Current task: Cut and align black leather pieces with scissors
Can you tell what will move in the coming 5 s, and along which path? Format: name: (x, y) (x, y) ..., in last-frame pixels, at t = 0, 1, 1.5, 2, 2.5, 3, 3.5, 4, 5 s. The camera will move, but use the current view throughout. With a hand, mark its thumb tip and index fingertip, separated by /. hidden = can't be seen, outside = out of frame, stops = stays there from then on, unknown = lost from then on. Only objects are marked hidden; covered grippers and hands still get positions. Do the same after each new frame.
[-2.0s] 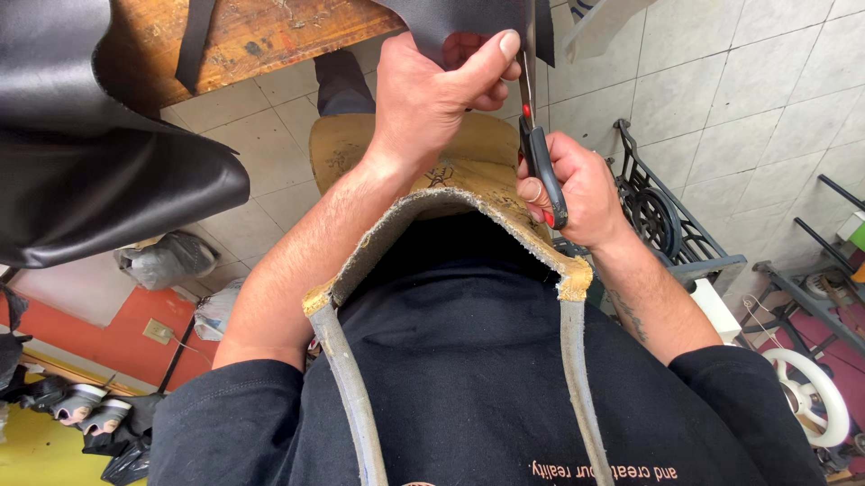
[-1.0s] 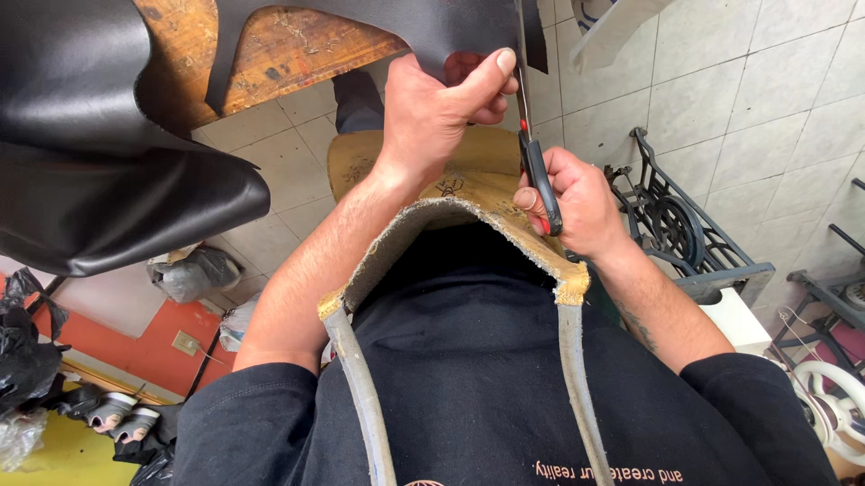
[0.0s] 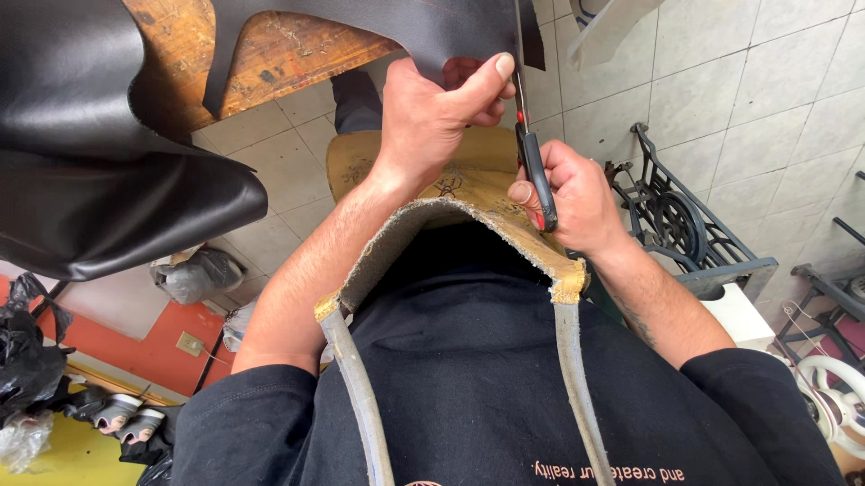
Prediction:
black-handled scissors: (522, 119) (521, 114) (518, 113) (534, 176) (598, 172) (493, 37) outside outside (522, 139)
shaped black leather piece: (443, 27) (447, 39) (446, 38) (394, 38) (377, 52) (377, 84) (418, 46) (388, 23) (401, 31)
left hand: (507, 58)/(497, 86) (511, 70)/(504, 104) (508, 74)/(503, 92) (436, 68)/(376, 103) (426, 85)/(371, 122) (417, 120)/(437, 149) (412, 134)/(424, 102) outside (413, 73)/(418, 84)
right hand: (508, 184)/(527, 186) (508, 178)/(522, 173) (501, 178)/(520, 178) (543, 238)/(559, 230) (604, 237)/(610, 223) (452, 100)/(489, 72) (518, 93)/(551, 66) (468, 81)/(503, 62) (535, 209)/(536, 205)

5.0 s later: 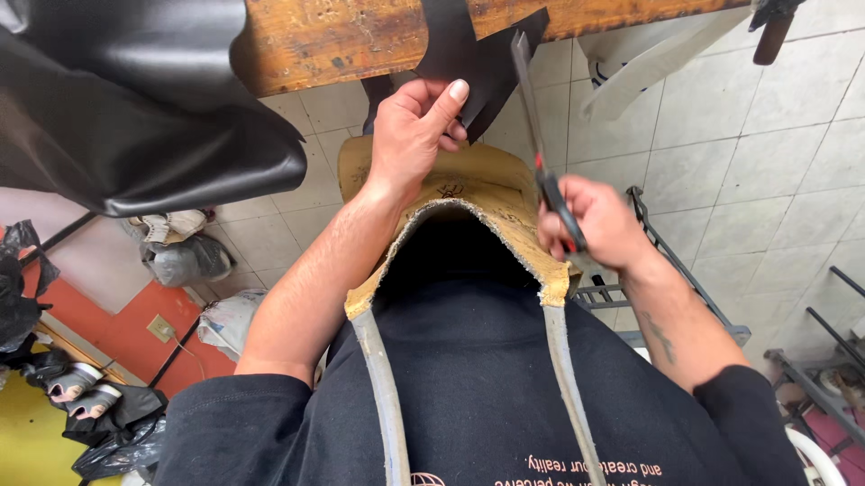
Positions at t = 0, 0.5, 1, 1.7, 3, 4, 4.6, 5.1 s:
black-handled scissors: (541, 162) (535, 197) (517, 167) (516, 163) (512, 157) (514, 166) stops
shaped black leather piece: (459, 51) (469, 55) (478, 60) (474, 64) stops
left hand: (464, 86)/(463, 98) (468, 87)/(460, 98) (484, 95)/(466, 114) (485, 103)/(462, 117) (486, 109)/(460, 123) stops
right hand: (543, 224)/(544, 221) (543, 250)/(546, 242) (520, 223)/(527, 219) (516, 221)/(524, 210) (511, 213)/(515, 202) (509, 217)/(519, 208) stops

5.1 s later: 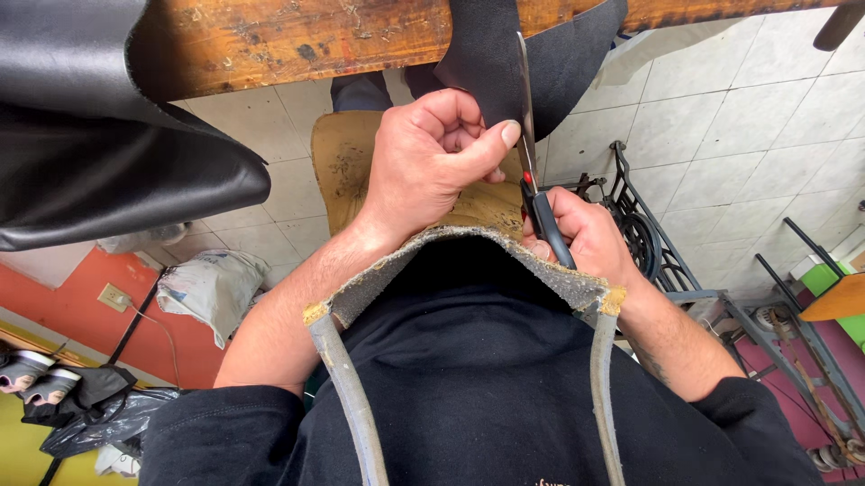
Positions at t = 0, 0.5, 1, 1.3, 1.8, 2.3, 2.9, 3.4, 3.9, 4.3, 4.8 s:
left hand: (515, 129)/(477, 146) (514, 129)/(477, 143) (513, 126)/(478, 146) (513, 127)/(478, 147) (517, 136)/(475, 152) (515, 134)/(477, 152) (475, 124)/(414, 122) (509, 115)/(489, 133) (508, 118)/(474, 146) (508, 121)/(481, 141) (507, 119)/(486, 142)

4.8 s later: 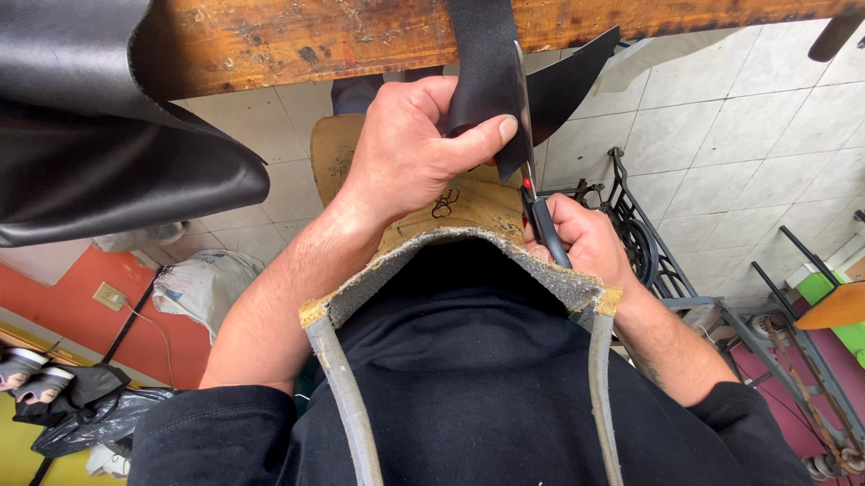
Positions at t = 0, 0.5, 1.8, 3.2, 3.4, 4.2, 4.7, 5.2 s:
left hand: (507, 124)/(485, 146) (505, 123)/(481, 145) (507, 131)/(483, 154) (500, 121)/(453, 148) (502, 120)/(454, 147) (506, 131)/(452, 154) (509, 129)/(458, 152) (512, 112)/(484, 139)

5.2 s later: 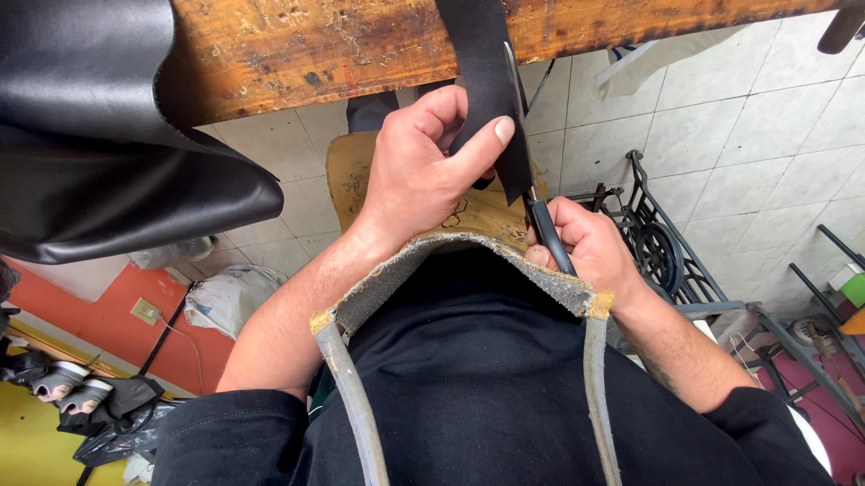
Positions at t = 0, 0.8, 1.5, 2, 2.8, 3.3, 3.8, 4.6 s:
left hand: (506, 123)/(480, 149) (503, 129)/(447, 153) (503, 131)/(455, 157) (502, 136)/(452, 157) (502, 136)/(452, 160) (499, 113)/(466, 140) (500, 117)/(461, 147) (501, 117)/(458, 148)

